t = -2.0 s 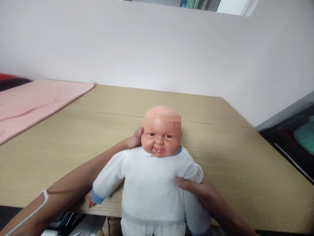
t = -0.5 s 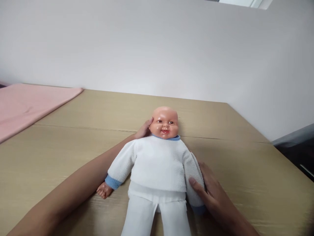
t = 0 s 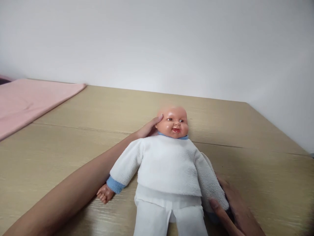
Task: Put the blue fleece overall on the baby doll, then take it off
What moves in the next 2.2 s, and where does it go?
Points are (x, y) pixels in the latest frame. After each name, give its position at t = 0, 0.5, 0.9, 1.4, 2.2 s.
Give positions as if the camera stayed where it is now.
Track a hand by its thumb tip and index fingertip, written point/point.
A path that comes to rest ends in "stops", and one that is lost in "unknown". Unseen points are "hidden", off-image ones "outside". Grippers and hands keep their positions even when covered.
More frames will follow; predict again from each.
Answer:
left hand: (164, 114)/(178, 123) (165, 115)/(177, 123) (166, 114)/(173, 117) (166, 114)/(170, 116) (167, 114)/(175, 118)

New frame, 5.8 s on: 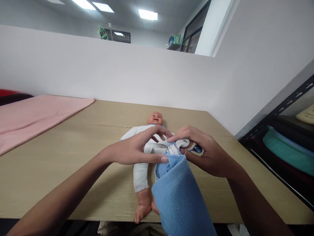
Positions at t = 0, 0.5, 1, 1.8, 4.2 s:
blue fleece overall: (178, 187) (168, 148) (167, 130) (159, 134) (158, 122)
left hand: (169, 160)/(172, 140) (155, 112)/(153, 113) (155, 129)/(160, 118) (150, 129)/(157, 122) (150, 118)/(144, 127)
right hand: (177, 149)/(169, 141) (169, 120)/(169, 115) (166, 106)/(167, 106) (171, 122)/(177, 120) unknown

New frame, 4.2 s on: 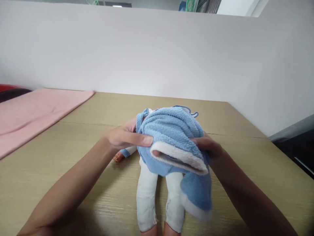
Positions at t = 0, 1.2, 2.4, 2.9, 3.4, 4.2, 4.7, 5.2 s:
blue fleece overall: (172, 144) outside outside (155, 223) (156, 218) (166, 197) (165, 202) (171, 217)
left hand: (156, 142)/(148, 148) (141, 228)/(138, 206) (140, 223)/(139, 203) (139, 216)/(139, 197) (138, 213)/(137, 186) (145, 204)/(153, 182) (136, 174)/(139, 172) (175, 199)/(173, 179)

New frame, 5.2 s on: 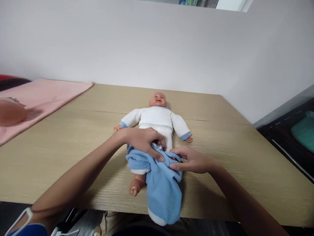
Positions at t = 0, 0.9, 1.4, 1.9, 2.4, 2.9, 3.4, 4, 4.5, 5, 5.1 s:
blue fleece overall: (159, 174) (168, 167) (170, 170) (168, 166) (164, 156) (165, 154) (168, 158) (170, 175) (170, 180) (166, 174) (165, 172)
left hand: (164, 161)/(164, 150) (158, 160)/(167, 154) (160, 171)/(169, 161) (165, 151)/(166, 152) (159, 155)/(158, 154) (165, 143)/(169, 146) (176, 155)/(172, 153) (166, 170)/(164, 161) (166, 171)/(168, 161) (167, 165)/(170, 153) (167, 163)/(170, 152)

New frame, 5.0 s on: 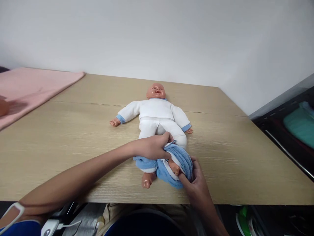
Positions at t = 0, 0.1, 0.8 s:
blue fleece overall: (168, 165) (167, 163) (166, 154)
left hand: (169, 157)/(172, 144) (170, 155)/(172, 144) (174, 152)/(168, 140)
right hand: (176, 166)/(182, 158) (176, 164)/(185, 153) (190, 154)/(182, 143)

